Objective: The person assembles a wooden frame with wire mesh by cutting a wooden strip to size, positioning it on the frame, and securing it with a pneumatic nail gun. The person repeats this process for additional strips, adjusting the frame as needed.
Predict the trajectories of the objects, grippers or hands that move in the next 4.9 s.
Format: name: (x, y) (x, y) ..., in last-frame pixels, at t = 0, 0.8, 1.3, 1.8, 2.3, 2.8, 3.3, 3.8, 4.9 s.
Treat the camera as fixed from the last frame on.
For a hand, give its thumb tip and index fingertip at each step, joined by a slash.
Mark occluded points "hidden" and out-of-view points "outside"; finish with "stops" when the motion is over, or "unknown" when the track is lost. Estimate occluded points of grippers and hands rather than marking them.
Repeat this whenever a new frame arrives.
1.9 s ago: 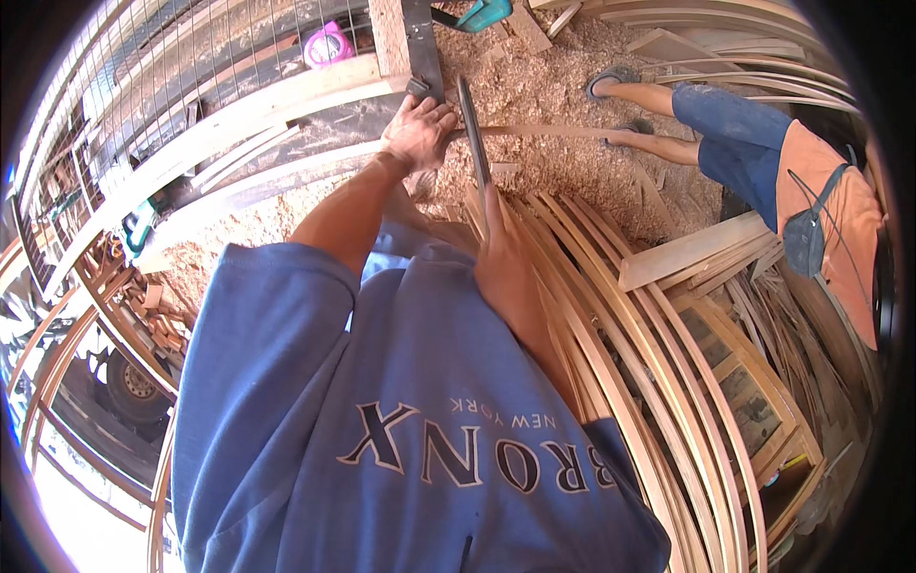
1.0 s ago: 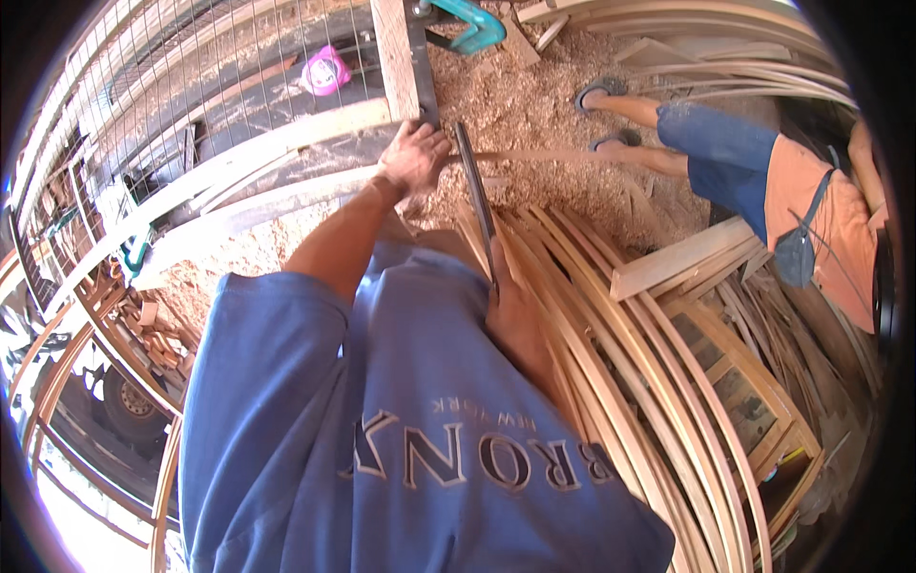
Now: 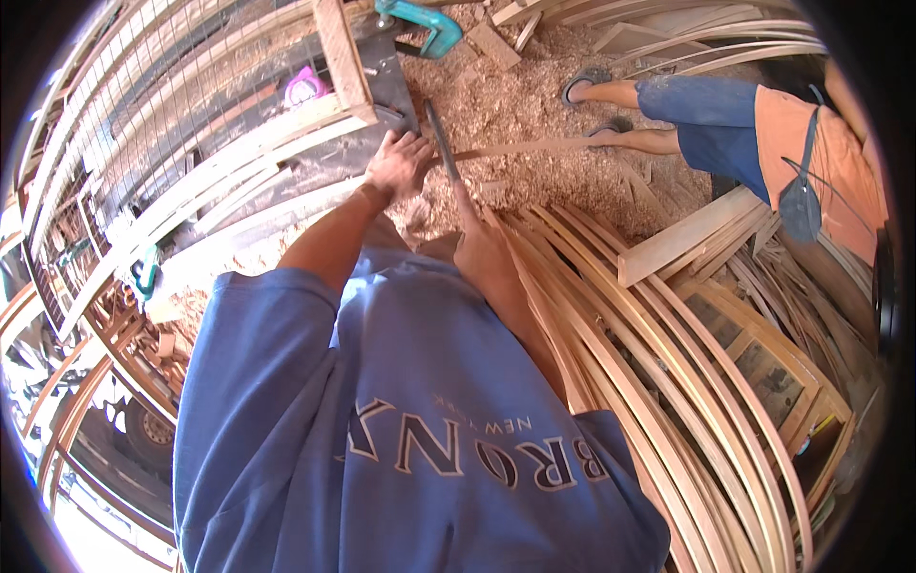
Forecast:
hand saw with dark blade: (442, 143) (436, 130) (443, 156) (449, 165) (529, 237) (560, 174) (470, 120) (510, 218) (249, 198)
long thin wooden strip: (286, 209) (279, 194) (285, 195) (289, 192) (283, 188) (318, 177) hidden hidden (216, 239)
left hand: (427, 170)/(429, 153) (420, 153)/(420, 131) (416, 165)/(415, 147) (421, 161)/(417, 144) (429, 153)/(429, 138) (431, 159)/(442, 133) (424, 128)/(426, 121) (437, 180)/(439, 170) (289, 338)/(291, 338)
right hand: (467, 242)/(470, 195) (459, 222)/(461, 177) (444, 228)/(460, 174) (472, 252)/(474, 197) (520, 279)/(525, 270) (517, 178)/(511, 181) (453, 123)/(455, 123) (489, 243)/(494, 240) (318, 218)/(303, 212)

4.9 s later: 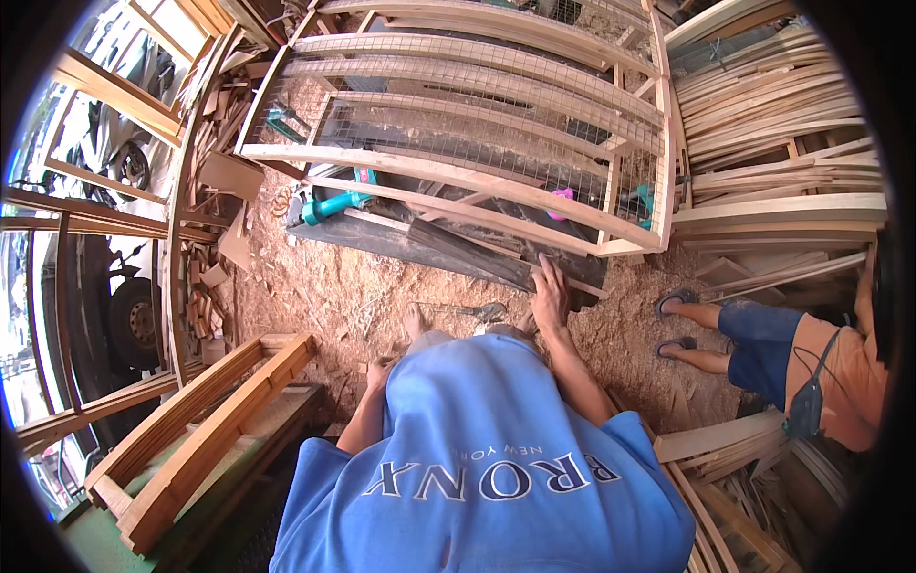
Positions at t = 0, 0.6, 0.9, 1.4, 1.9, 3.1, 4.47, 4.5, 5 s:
long thin wooden strip: (451, 241) (455, 245) (458, 250) (373, 283) (342, 88) (475, 38) (449, 34) stops
left hand: (398, 360)/(392, 362) (405, 356)/(401, 356) (395, 353)/(395, 352) (279, 288)/(268, 274) (212, 102)/(198, 91) (357, 28)/(377, 15) (359, 27)/(373, 15) stops
right hand: (537, 285)/(534, 274) (526, 248)/(533, 227) (533, 287)/(539, 268) (494, 335)/(499, 321) (556, 156)/(564, 137) (554, 60)/(557, 53) (549, 57)/(548, 46) stops

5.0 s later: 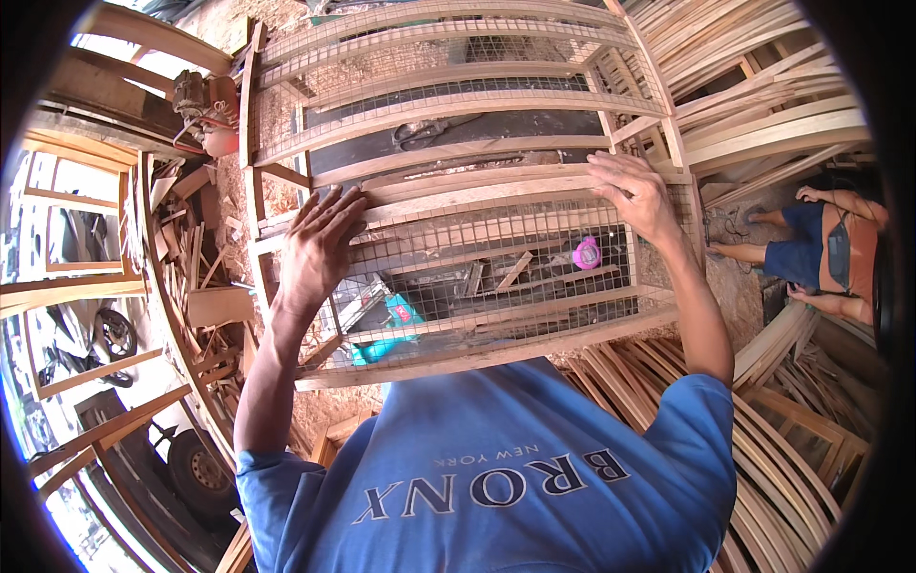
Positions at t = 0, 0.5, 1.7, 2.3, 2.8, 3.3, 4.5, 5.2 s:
long thin wooden strip: (472, 191) (451, 199) (429, 200) (527, 167) (544, 159) (497, 178) (506, 150) (502, 164)
teal pneumatic nail gun: (386, 327) (386, 327) (386, 327) (386, 327) (386, 327) (386, 327) (389, 338) (531, 526)
left hand: (357, 222)/(362, 198) (348, 225)/(358, 200) (348, 232)/(357, 206) (371, 205)/(384, 182) (447, 164)/(448, 134) (542, 180)/(516, 164) (510, 152)/(529, 121) (523, 159)/(525, 135)
right hand: (597, 189)/(590, 170) (598, 194)/(590, 168) (607, 194)/(593, 172) (604, 172)/(595, 155) (602, 172)/(594, 161) (600, 174)/(592, 155) (374, 352)/(384, 349) (502, 536)/(517, 528)

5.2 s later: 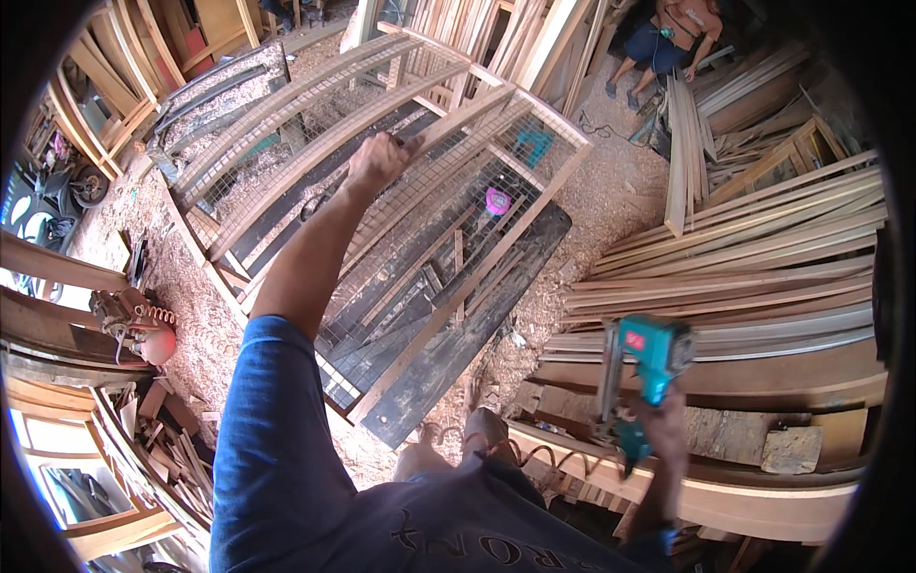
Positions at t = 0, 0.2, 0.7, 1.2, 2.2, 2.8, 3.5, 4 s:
long thin wooden strip: (389, 162) (388, 159) (384, 160) (382, 168) (383, 170) (381, 167) (409, 149) (449, 128)
teal pneumatic nail gun: (647, 375) (700, 285) (512, 99) (485, 97) (486, 112) (537, 101) (630, 197) (580, 180)
left hand: (400, 145)/(391, 134) (423, 136)/(396, 153) (417, 130)/(402, 151) (413, 134)/(401, 153) (417, 133)/(396, 149) (426, 129)/(395, 150) (434, 127)/(410, 135) (549, 279)/(512, 201)
right hand: (636, 400)/(639, 383) (696, 309)/(690, 288) (509, 102)/(512, 106) (484, 104)/(500, 111) (486, 112)/(499, 122) (526, 100)/(531, 107) (637, 198)/(609, 182) (592, 190)/(550, 161)

